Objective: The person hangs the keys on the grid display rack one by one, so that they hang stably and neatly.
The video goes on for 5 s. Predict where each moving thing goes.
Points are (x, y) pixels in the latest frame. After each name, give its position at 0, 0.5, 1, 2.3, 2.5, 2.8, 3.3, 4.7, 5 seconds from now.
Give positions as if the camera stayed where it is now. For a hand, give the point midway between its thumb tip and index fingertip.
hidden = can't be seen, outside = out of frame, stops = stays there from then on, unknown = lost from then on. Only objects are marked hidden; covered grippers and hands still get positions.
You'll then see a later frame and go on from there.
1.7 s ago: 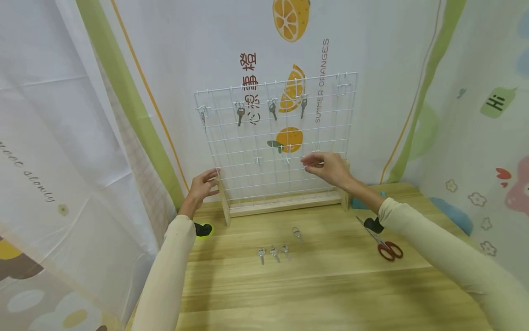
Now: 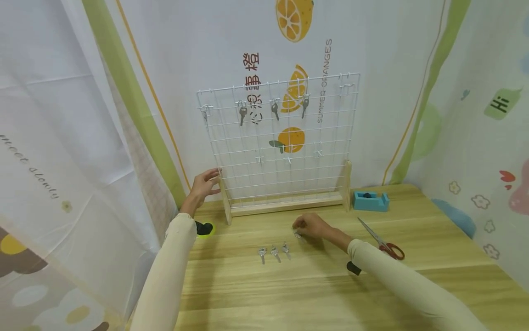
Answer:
silver key with ring: (298, 235) (300, 237) (309, 222) (344, 101) (351, 97) (354, 93) (354, 97) (343, 98) (343, 98)
right hand: (296, 231) (299, 232) (307, 218) (349, 96) (356, 83) (358, 78) (355, 80) (343, 115) (327, 138)

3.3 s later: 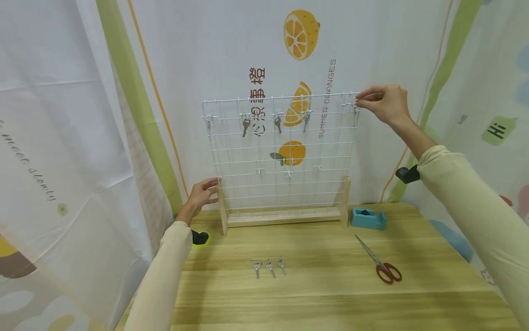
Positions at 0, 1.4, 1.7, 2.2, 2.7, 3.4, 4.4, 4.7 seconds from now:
silver key with ring: (356, 114) (345, 115) stops
right hand: (358, 98) (346, 130) (329, 153) (311, 175) (296, 200) (271, 234) (259, 259) (258, 263)

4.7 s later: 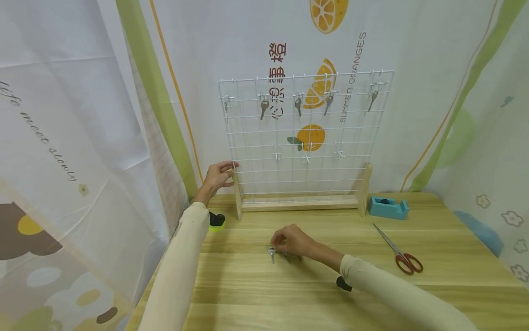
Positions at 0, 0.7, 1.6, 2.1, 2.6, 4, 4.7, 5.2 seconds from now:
silver key with ring: (272, 254) (273, 251) (276, 213) (274, 181) (279, 166) stops
right hand: (273, 249) (273, 242) (276, 208) (275, 173) (278, 159) (284, 164) (287, 200) (288, 230)

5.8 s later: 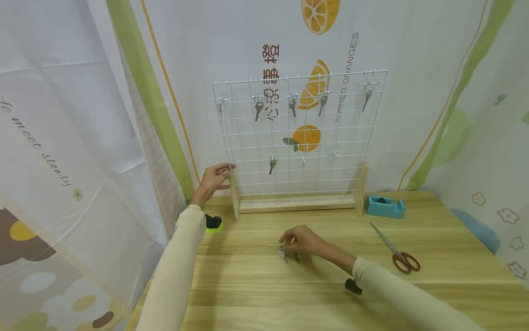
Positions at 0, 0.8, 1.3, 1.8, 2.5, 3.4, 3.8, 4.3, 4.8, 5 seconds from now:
silver key with ring: (283, 254) (282, 254) (282, 253) (282, 253) (285, 229) (302, 188) (306, 173) (305, 168) stops
right hand: (282, 248) (279, 250) (280, 250) (281, 251) (284, 227) (303, 182) (308, 166) (306, 162) stops

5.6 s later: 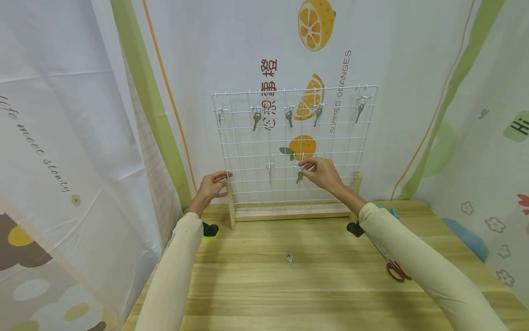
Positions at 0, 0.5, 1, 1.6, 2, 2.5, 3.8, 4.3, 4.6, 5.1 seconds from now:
silver key with ring: (290, 259) (290, 259) (290, 259) (290, 259) (290, 259) (290, 259) (289, 259) (296, 257) (299, 249) (312, 237)
right hand: (301, 169) (299, 168) (301, 167) (304, 180) (302, 201) (297, 234) (289, 255) (296, 248) (302, 243) (314, 230)

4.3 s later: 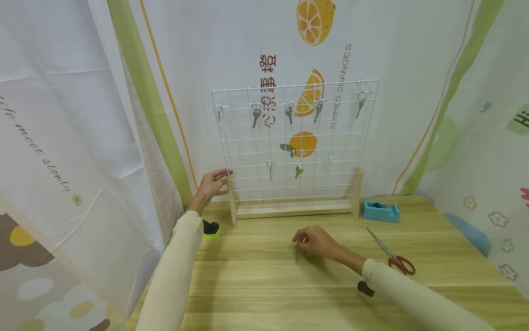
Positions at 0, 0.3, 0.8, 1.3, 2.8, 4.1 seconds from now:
silver key with ring: (298, 254) (300, 246) (313, 234) (323, 218) (335, 171) (330, 168)
right hand: (297, 245) (303, 240) (315, 227) (325, 211) (339, 164) (341, 163)

